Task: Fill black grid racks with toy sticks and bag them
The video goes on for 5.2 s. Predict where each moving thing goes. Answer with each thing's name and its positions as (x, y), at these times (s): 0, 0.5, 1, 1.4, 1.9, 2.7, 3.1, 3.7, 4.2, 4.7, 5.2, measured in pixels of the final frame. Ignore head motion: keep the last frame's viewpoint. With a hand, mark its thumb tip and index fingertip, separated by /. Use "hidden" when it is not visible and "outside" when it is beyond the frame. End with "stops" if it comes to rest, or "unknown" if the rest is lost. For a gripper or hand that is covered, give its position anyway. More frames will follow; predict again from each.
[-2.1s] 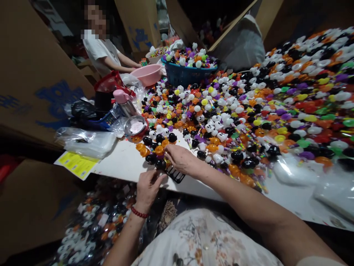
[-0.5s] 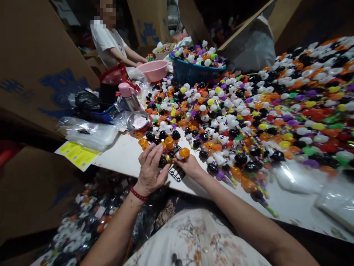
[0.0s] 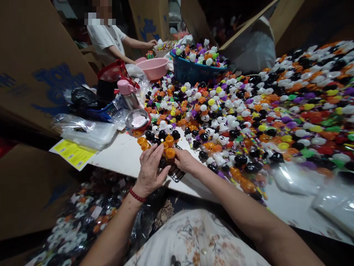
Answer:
white skull toy stick: hidden hidden hidden hidden hidden hidden hidden hidden (194, 134) (175, 147) (174, 146)
left hand: (168, 166)/(165, 147) (167, 166)/(165, 147) (168, 164)/(167, 146) (171, 162)/(176, 147) (170, 161)/(174, 146) (167, 160)/(174, 147) (170, 159)/(175, 143) (169, 153)/(174, 140) stops
right hand: (172, 159)/(168, 156) (170, 161)/(168, 160) (172, 160)/(168, 159) (174, 163)/(172, 157) (223, 146)/(222, 147) (185, 151)/(185, 153) (173, 146)/(170, 148) (224, 143)/(229, 143) (190, 148)/(191, 145) (177, 154)/(174, 149) (172, 155)/(170, 154)

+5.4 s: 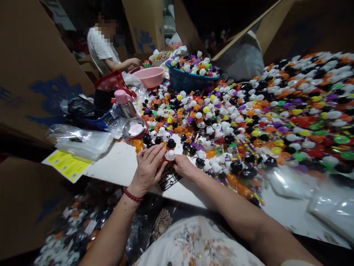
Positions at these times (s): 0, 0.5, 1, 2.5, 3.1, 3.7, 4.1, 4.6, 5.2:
black toy stick: hidden hidden hidden hidden (181, 153) (184, 150) (186, 148) (178, 146) hidden
left hand: (165, 163)/(168, 148) (170, 162)/(178, 151) (169, 160)/(175, 156) (169, 159)/(177, 148) (172, 158)/(176, 147) (169, 158)/(174, 147) (169, 158)/(174, 147) (169, 158)/(173, 147) (174, 158)/(182, 147)
right hand: (170, 164)/(166, 162) (170, 165)/(168, 163) (169, 163)/(167, 162) (173, 147)/(172, 149) (182, 150)/(177, 144) (188, 152)/(186, 155) (183, 154)/(182, 154) (175, 157)/(172, 153) (173, 157)/(171, 155)

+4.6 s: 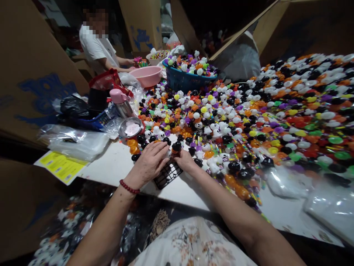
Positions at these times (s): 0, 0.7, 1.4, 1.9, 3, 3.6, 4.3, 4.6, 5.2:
black grid rack: (166, 172) (166, 172) (166, 172) (166, 172) (166, 172) (178, 176) (174, 171) stops
white ghost toy stick: hidden hidden hidden hidden (222, 131) (204, 156) (177, 171) (171, 172) (172, 169)
left hand: (167, 159)/(171, 148) (173, 159)/(180, 148) (173, 155)/(176, 152) (173, 152)/(174, 155) (160, 188)/(162, 176) (177, 188)/(179, 177) (168, 185)/(169, 178) stops

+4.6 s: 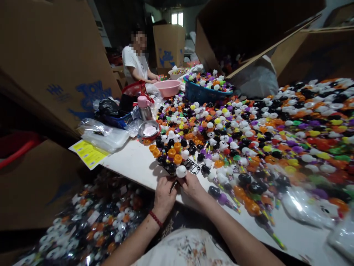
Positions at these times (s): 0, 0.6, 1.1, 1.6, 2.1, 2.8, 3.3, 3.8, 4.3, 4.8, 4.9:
black grid rack: (184, 166) (184, 168) (183, 168) (183, 169) (184, 165) (188, 170) (188, 170) (188, 170) (188, 170) (187, 173) (186, 173)
black toy stick with purple collar: (214, 192) (214, 192) (214, 192) (214, 192) (214, 192) (214, 192) (214, 192) (214, 192) (201, 186) (197, 172) (195, 169)
left hand: (174, 184)/(178, 178) (176, 184)/(178, 178) (176, 183)/(178, 179) (176, 183)/(178, 180) (173, 185)/(177, 180) (168, 175)/(172, 164) (177, 161)/(181, 151) (189, 203)/(195, 199) (188, 195)/(190, 182) (185, 195)/(189, 183) (184, 196)/(188, 184)
right hand: (179, 176)/(176, 175) (179, 176)/(178, 178) (181, 176)/(182, 179) (182, 179)/(180, 181) (176, 180)/(176, 179) (189, 157)/(185, 153) (182, 150)/(179, 149) (232, 202)/(232, 204) (218, 192)/(216, 194) (193, 180)/(193, 180) (190, 178)/(189, 177)

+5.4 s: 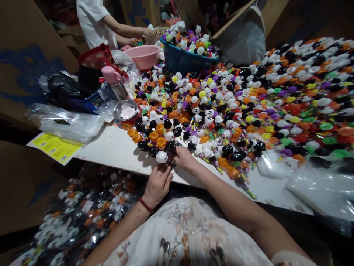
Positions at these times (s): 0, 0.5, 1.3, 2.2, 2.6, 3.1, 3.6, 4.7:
black toy stick: (192, 147) (192, 147) (187, 137) (187, 137) (176, 143) (171, 147) (170, 143) (170, 143)
left hand: (171, 176)/(173, 166) (171, 174)/(174, 163) (165, 176)/(169, 166) (164, 176)/(169, 166) (164, 176)/(169, 166) (164, 176)/(169, 166) (153, 180)/(162, 171) (169, 132)/(176, 125)
right hand: (170, 154)/(167, 154) (170, 157)/(167, 155) (193, 148)/(190, 154) (177, 149)/(178, 148) (173, 150)/(171, 150) (175, 152)/(169, 150) (180, 144)/(176, 139) (176, 135)/(171, 124)

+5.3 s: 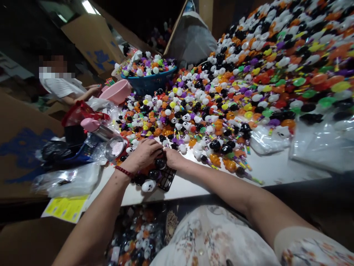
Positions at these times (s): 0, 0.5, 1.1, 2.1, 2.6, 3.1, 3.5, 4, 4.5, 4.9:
white skull toy stick: (198, 154) (198, 154) (199, 150) (169, 151) (165, 152) (162, 154) stops
black toy stick: hidden hidden hidden (215, 146) (215, 146) (215, 146) (215, 146) (220, 134) (174, 168) (170, 174)
left hand: (161, 151)/(163, 150) (161, 150)/(156, 153) (164, 155)/(166, 148) (160, 174)/(162, 160) (163, 168)/(164, 152) (167, 164)/(165, 151) (182, 200)/(186, 181) (178, 193)/(175, 179) (170, 188)/(170, 183) (170, 186)/(171, 182)
right hand: (164, 161)/(160, 157) (164, 159)/(159, 159) (206, 162)/(208, 159) (169, 161)/(167, 159) (170, 163)/(166, 163) (170, 163)/(167, 163) (232, 150)/(221, 141) (227, 144)/(221, 138) (171, 181)/(171, 178) (171, 180)/(170, 180)

